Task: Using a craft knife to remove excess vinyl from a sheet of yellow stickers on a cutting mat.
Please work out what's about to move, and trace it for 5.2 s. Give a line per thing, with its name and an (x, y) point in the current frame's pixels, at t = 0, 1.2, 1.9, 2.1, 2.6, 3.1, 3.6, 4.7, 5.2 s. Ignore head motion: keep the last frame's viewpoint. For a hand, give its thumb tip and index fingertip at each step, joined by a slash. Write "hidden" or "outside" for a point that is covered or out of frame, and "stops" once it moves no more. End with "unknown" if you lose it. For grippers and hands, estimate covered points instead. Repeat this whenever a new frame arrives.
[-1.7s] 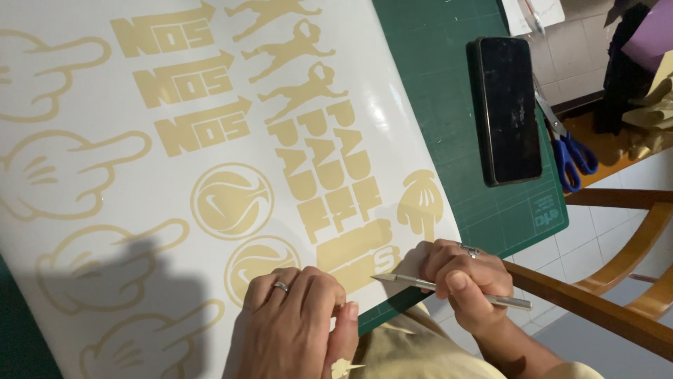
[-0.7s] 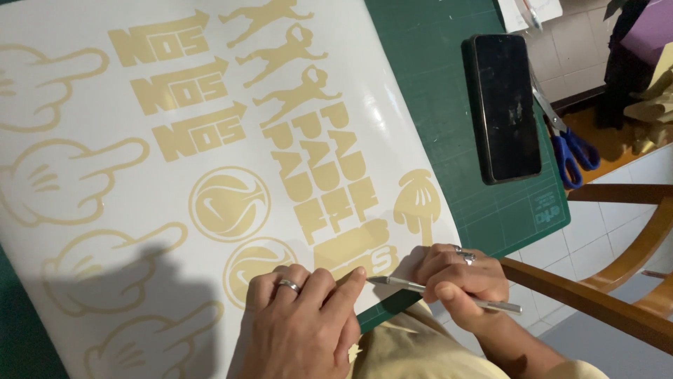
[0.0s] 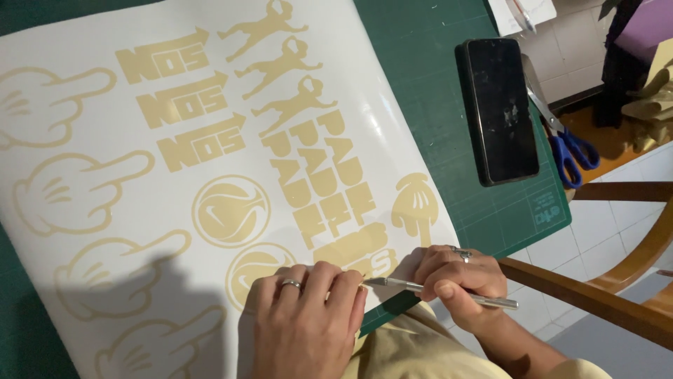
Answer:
silver craft knife: (440, 292) (440, 289) (438, 285) (440, 283) (427, 338) (423, 302) (420, 306) (420, 304) (424, 301)
small wad of yellow vinyl scraps: hidden (348, 318) (335, 326) (308, 362) (289, 367) outside hidden (327, 346) (334, 339)
left hand: (364, 278)/(349, 288) (344, 266)/(342, 279) (330, 275)/(335, 268) (313, 298)/(330, 270) (288, 346)/(323, 284) (316, 321)/(299, 336) (298, 310)/(327, 291) (338, 291)/(334, 289) (337, 281)/(326, 296)
right hand: (437, 282)/(425, 296) (438, 273)/(423, 292) (436, 270)/(422, 288) (444, 270)/(431, 288) (422, 350)/(414, 340) (423, 280)/(418, 307) (416, 286)/(410, 309) (412, 294)/(405, 310) (421, 285)/(409, 306)

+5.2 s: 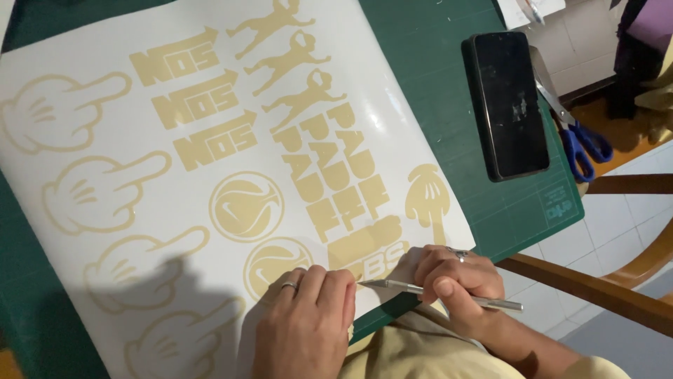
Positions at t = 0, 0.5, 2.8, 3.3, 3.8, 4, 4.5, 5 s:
silver craft knife: (440, 294) (439, 291) (587, 11) (571, 71) (487, 234) (451, 225) (476, 292) (409, 302)
small wad of yellow vinyl scraps: (350, 332) (343, 329) hidden hidden hidden (340, 323) (356, 319) (365, 331)
right hand: (436, 278)/(425, 298) (434, 276)/(422, 296) (476, 61)/(545, 17) (526, 124)/(530, 115) (463, 263)/(431, 231) (441, 268)/(402, 242) (441, 337)/(428, 327) (381, 338)/(362, 324)

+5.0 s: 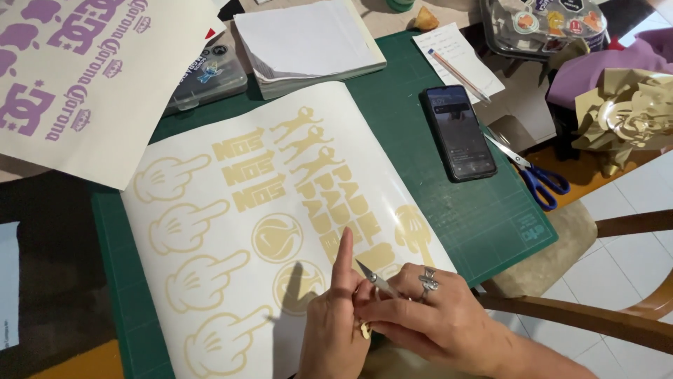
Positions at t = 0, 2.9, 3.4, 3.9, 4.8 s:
silver craft knife: (391, 293) outside outside (592, 191) (414, 259)
small wad of yellow vinyl scraps: (365, 330) (658, 88) hidden hidden hidden
right hand: (372, 321)/(358, 310) outside/(664, 79) outside (588, 187)/(592, 174) (413, 245)/(410, 232)

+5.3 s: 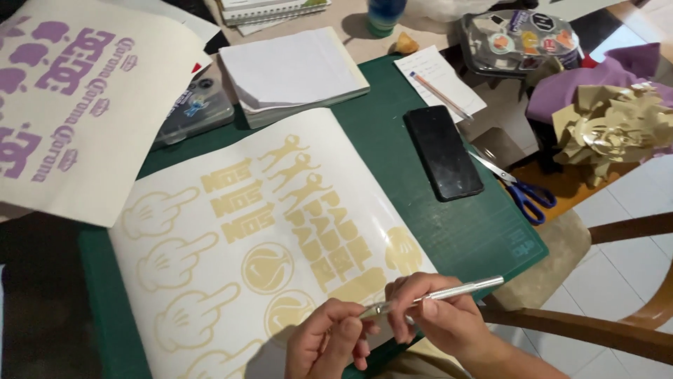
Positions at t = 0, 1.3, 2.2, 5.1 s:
silver craft knife: (431, 297) (479, 257) (428, 278) (412, 211)
blue mate cup with straw: (386, 14) (386, 14) hidden (419, 293)
left hand: (354, 319)/(369, 313) (357, 319)/(358, 310) (362, 337)/(356, 299) (342, 314)/(345, 293)
right hand: (422, 300)/(392, 309) (463, 259)/(445, 250) (406, 292)/(404, 277) (431, 299)/(426, 256)

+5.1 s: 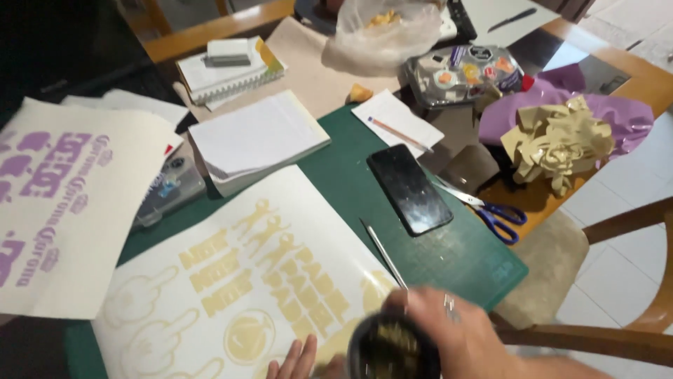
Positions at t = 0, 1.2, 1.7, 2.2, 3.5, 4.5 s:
silver craft knife: (385, 256) (385, 256) (385, 256) (385, 256) (385, 256) (399, 240)
blue mate cup with straw: (392, 347) outside outside (452, 300) (441, 183) (441, 183)
left hand: (338, 370)/(337, 348) outside/(340, 358) outside/(341, 359) outside/(336, 362) outside/(342, 364) outside
right hand: (397, 358)/(391, 310) outside outside (445, 345)/(483, 242) (405, 263)/(409, 239) (415, 259)/(397, 246)

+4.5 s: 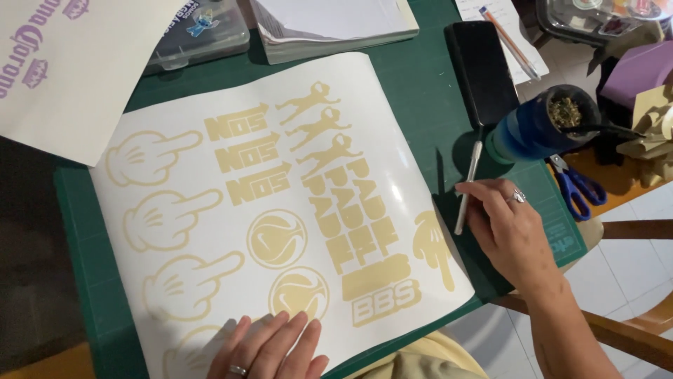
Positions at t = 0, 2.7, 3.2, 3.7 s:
silver craft knife: (470, 179) (462, 219) (441, 215) (392, 195)
sheet of yellow vinyl stickers: (266, 213) (312, 243) (326, 237) (306, 249)
right hand: (474, 205)/(461, 186) (450, 236)/(446, 218) (416, 271)/(420, 216) (386, 253)/(380, 198)

